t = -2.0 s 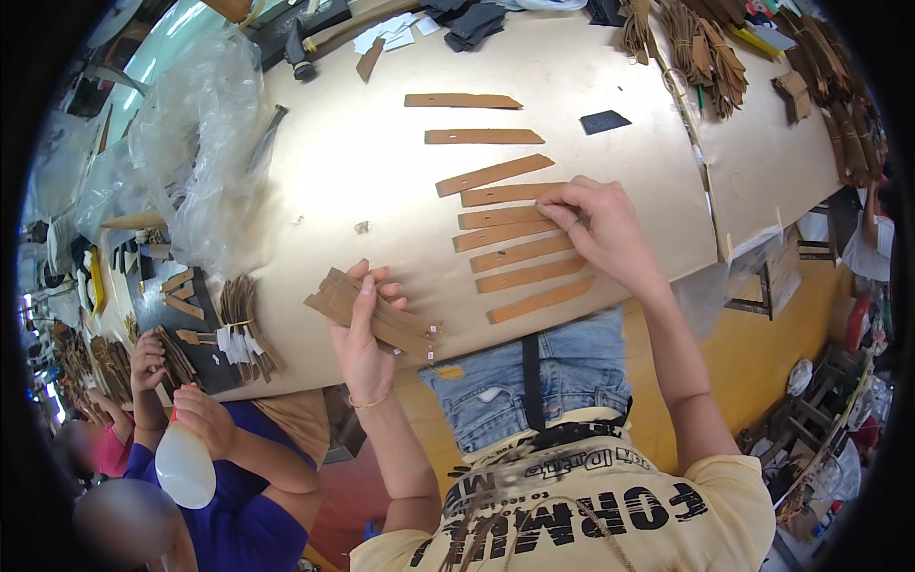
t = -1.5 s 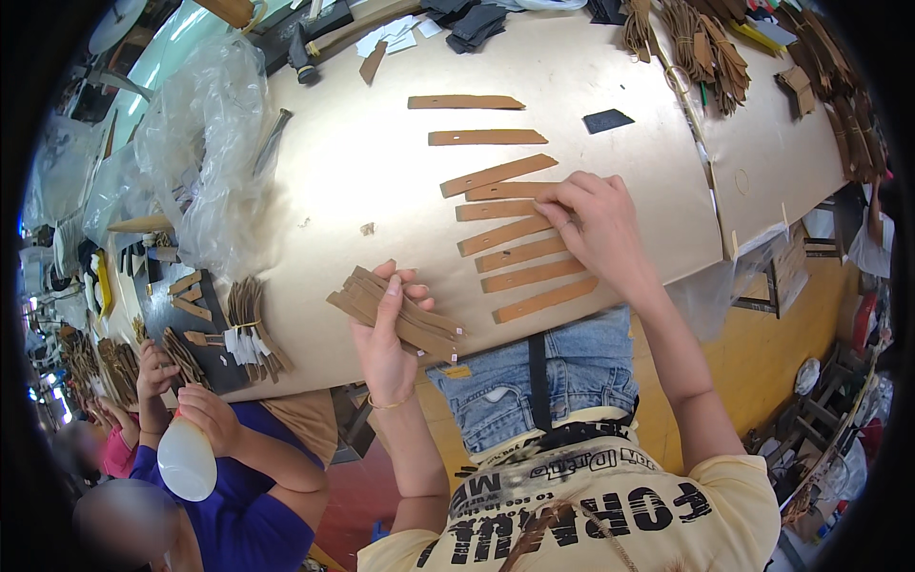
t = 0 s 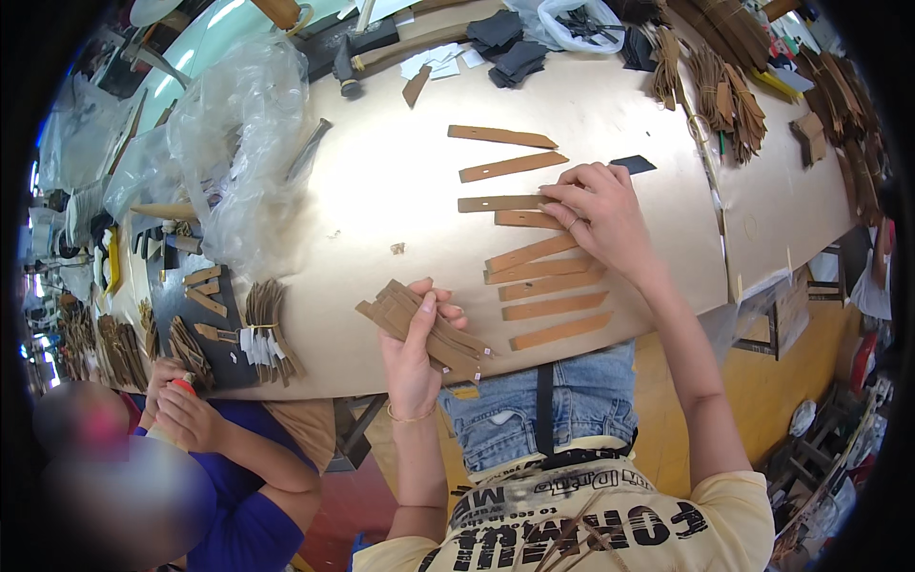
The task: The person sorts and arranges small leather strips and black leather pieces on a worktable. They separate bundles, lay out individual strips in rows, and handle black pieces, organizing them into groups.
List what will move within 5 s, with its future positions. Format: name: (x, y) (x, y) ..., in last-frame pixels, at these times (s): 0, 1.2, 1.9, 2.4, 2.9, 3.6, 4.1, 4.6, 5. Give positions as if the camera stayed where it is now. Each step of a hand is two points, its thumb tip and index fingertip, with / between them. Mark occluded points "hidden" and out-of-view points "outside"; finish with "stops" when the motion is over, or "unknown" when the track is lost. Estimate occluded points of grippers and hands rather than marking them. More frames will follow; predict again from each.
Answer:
bunch of brown leather strips: (423, 327) (423, 329) (434, 326) (437, 331) (468, 322) (465, 310) (426, 314) stops
tan leather strip: (506, 203) (502, 175) stops
tan leather strip: (536, 220) (536, 220) (514, 204) (512, 190) stops
tan leather strip: hidden hidden hidden hidden hidden (495, 282) (528, 186) (526, 227) (530, 223)
left hand: (426, 300)/(427, 282) (428, 300)/(430, 284) (443, 299)/(440, 282) (446, 305)/(444, 288) (463, 293)/(465, 262) (482, 289)/(474, 255) (439, 280)/(433, 261) (436, 284)/(426, 264) (441, 286)/(434, 266)
right hand: (551, 212)/(551, 195) (554, 177)/(548, 171) (521, 211)/(530, 199) (568, 246)/(572, 227) (575, 249)/(574, 229) (531, 291)/(532, 276) (564, 228)/(550, 213) (573, 226)/(563, 202) (568, 236)/(568, 216)

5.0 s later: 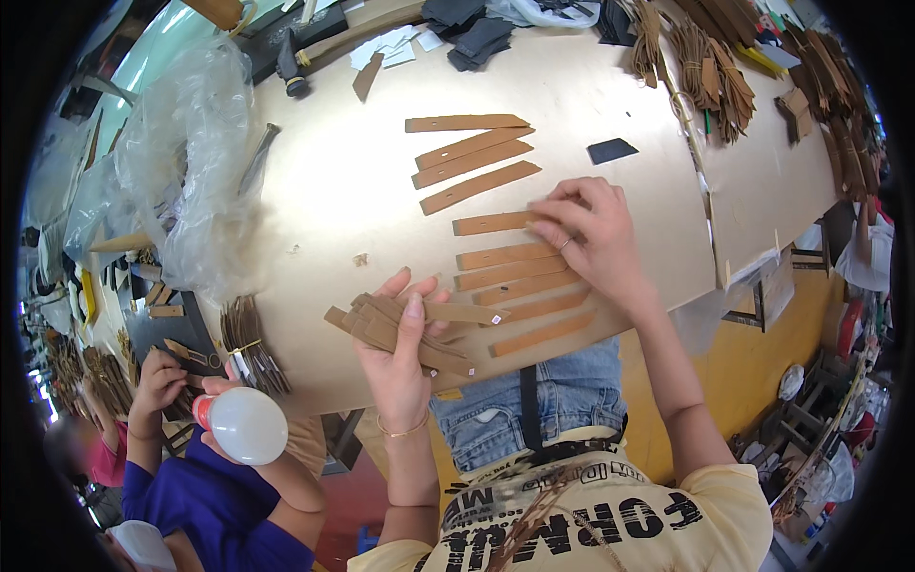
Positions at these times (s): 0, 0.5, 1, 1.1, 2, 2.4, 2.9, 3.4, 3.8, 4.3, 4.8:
bunch of brown leather strips: (397, 333) (437, 341) (465, 371) (462, 369) (356, 190) (404, 173) (363, 218) (347, 260) (357, 270) (358, 284) hidden
tan leather strip: (452, 312) (509, 334) (546, 375) (546, 372) (448, 96) (428, 54) (428, 54) (428, 54) (428, 54) (431, 78) (454, 98)
tan leather strip: hidden hidden hidden hidden hidden (416, 140) (432, 81) (463, 93) (448, 96) (448, 83) (451, 85)
left hand: (410, 298)/(401, 274) (464, 314)/(451, 276) (492, 346)/(477, 309) (486, 341)/(469, 302) (346, 139)/(349, 120) (393, 138)/(392, 97) (348, 180)/(346, 144) (326, 225)/(324, 190) (340, 235)/(343, 202) (343, 250)/(344, 216) unknown
right hand: (544, 230)/(542, 209) (550, 327)/(545, 290) (582, 356)/(554, 321) (586, 350)/(559, 310) (511, 106)/(490, 96) (445, 158)/(435, 162) (457, 91)/(452, 79) (505, 102)/(499, 87) (467, 104)/(471, 89) (458, 140)/(448, 110) (485, 159)/(469, 106)

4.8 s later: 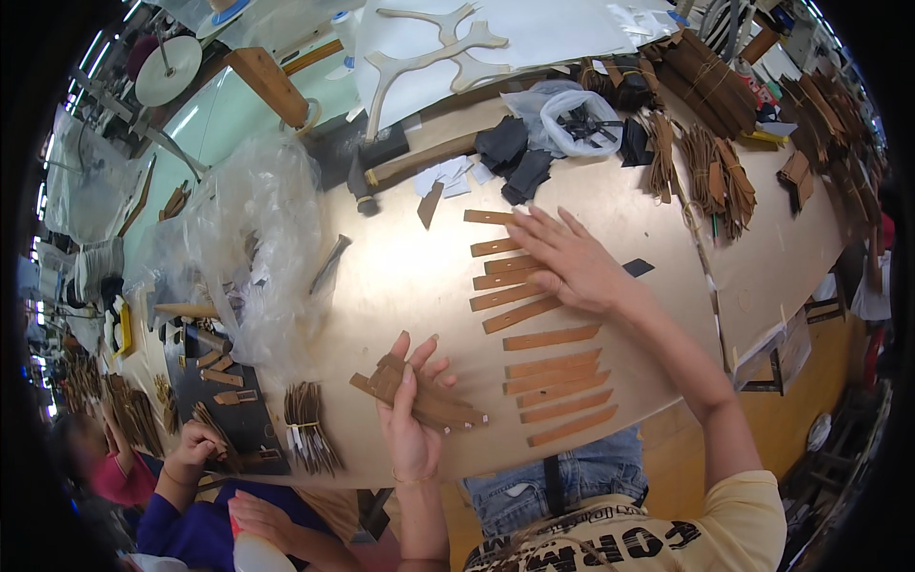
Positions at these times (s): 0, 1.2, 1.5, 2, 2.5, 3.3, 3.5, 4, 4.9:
bunch of brown leather strips: hidden hidden (436, 425) (412, 441) (405, 429) (398, 425) (406, 420) (401, 420) (391, 430)
tan leather strip: hidden hidden hidden hidden (431, 426) (413, 334) (405, 337) (388, 356) (388, 356)
tan leather strip: hidden hidden hidden hidden hidden hidden hidden (399, 415) (411, 361)
right hand: (528, 282)/(514, 233) (567, 315)/(554, 272) (574, 312)/(563, 264) (460, 447)/(460, 438) (451, 445)/(456, 423) (472, 339)/(455, 315) (451, 347)/(443, 321) (452, 413)/(443, 398) (458, 364)/(444, 345)

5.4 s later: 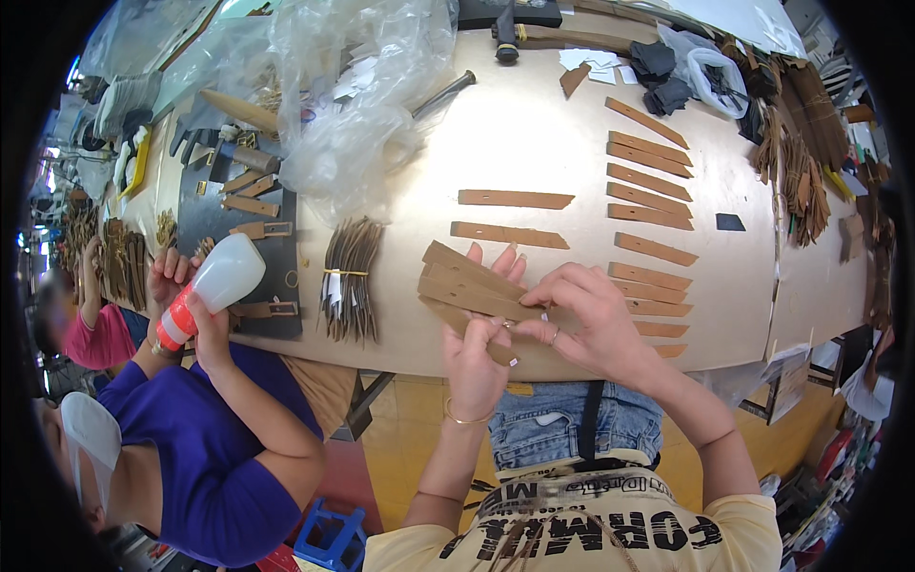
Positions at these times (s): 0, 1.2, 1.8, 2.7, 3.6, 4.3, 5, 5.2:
bunch of brown leather strips: (472, 293) (438, 308) (451, 303) (449, 299) (459, 276) (393, 317) (459, 309) (460, 308)
tan leather strip: (483, 273) (505, 277) (504, 263) (476, 171) (505, 169) stops
tan leather strip: hidden hidden hidden hidden (474, 258) (537, 240) (498, 269) (500, 267)
left hand: (496, 314)/(475, 249) (450, 309)/(421, 265) (456, 309)/(435, 259) (451, 314)/(429, 260) (472, 290)/(455, 238) (381, 310)/(371, 279) (450, 319)/(447, 270) (455, 316)/(450, 268)
right hand: (528, 325)/(531, 302) (532, 284)/(541, 265) (556, 271)/(562, 263) (509, 182)/(515, 179) (523, 280)/(532, 260) (544, 284)/(536, 266) (539, 288)/(541, 274) (541, 287)/(545, 274)

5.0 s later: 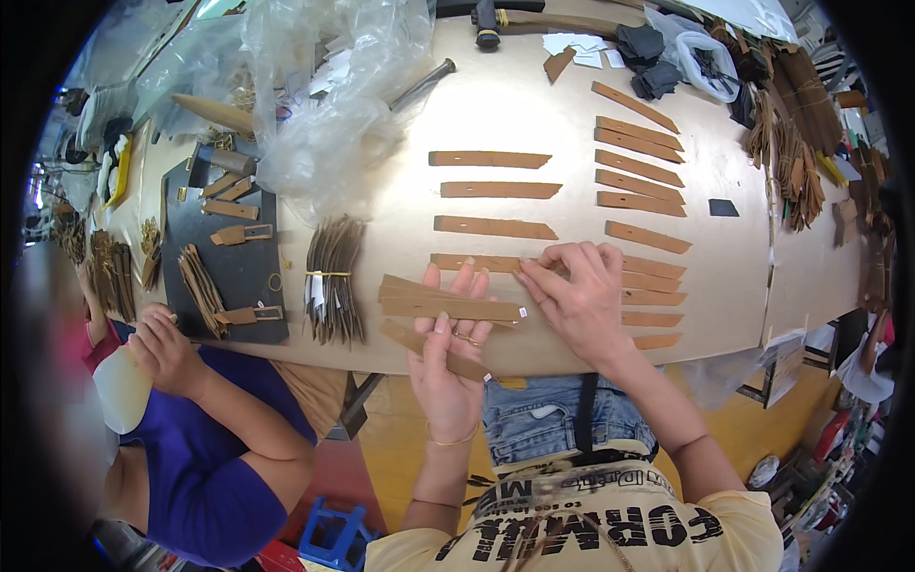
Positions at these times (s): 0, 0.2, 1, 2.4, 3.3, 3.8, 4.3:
bunch of brown leather strips: (446, 306) (447, 305) (456, 310) (448, 277) (435, 295) (431, 296) (428, 305)
tan leather strip: hidden hidden (463, 300) (492, 136) (495, 147) stops
left hand: (437, 317)/(432, 266) (442, 315)/(435, 264) (479, 318)/(453, 272) (468, 275)/(439, 234) (458, 272)/(425, 247) (457, 276)/(425, 249) (447, 285)/(420, 256)
right hand: (529, 280)/(529, 266) (531, 280)/(534, 266) (515, 327)/(516, 312) (534, 141)/(528, 126) (534, 109)/(521, 93) (560, 100)/(556, 82) (536, 122)/(548, 115)

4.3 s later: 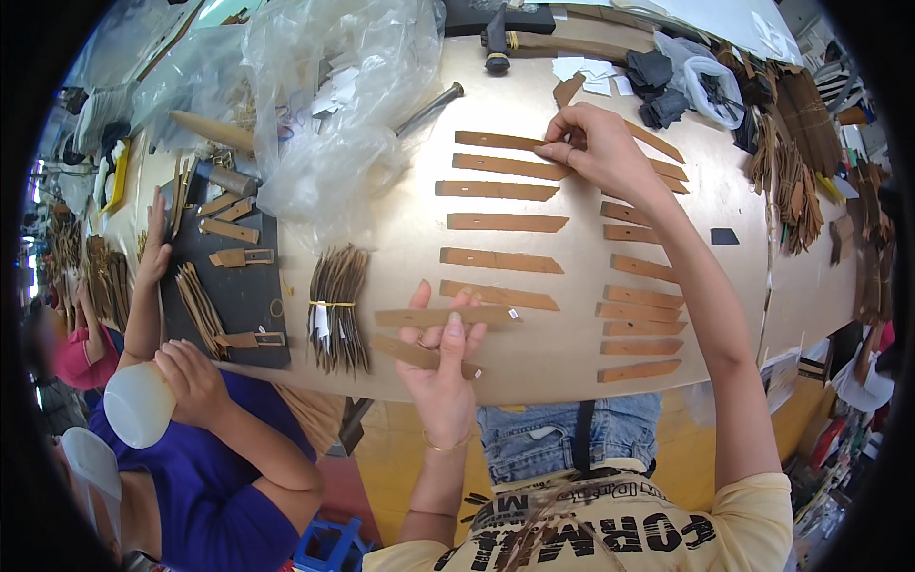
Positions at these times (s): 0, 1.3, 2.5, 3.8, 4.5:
bunch of brown leather strips: (433, 336) (413, 404) (410, 387) (463, 383) (489, 366)
tan leather strip: (505, 142) (510, 166) stops
tan leather strip: (445, 316) (470, 366) (499, 128) (507, 132) (507, 132)
left hand: (453, 318)/(424, 285) (411, 370)/(400, 336) (346, 371)/(389, 300) (449, 373)/(434, 356) (451, 351)/(451, 334)
right hand: (543, 150)/(555, 142) (539, 386)/(519, 375) (541, 123)/(549, 105) (500, 386)/(503, 377) (597, 319)/(596, 307)

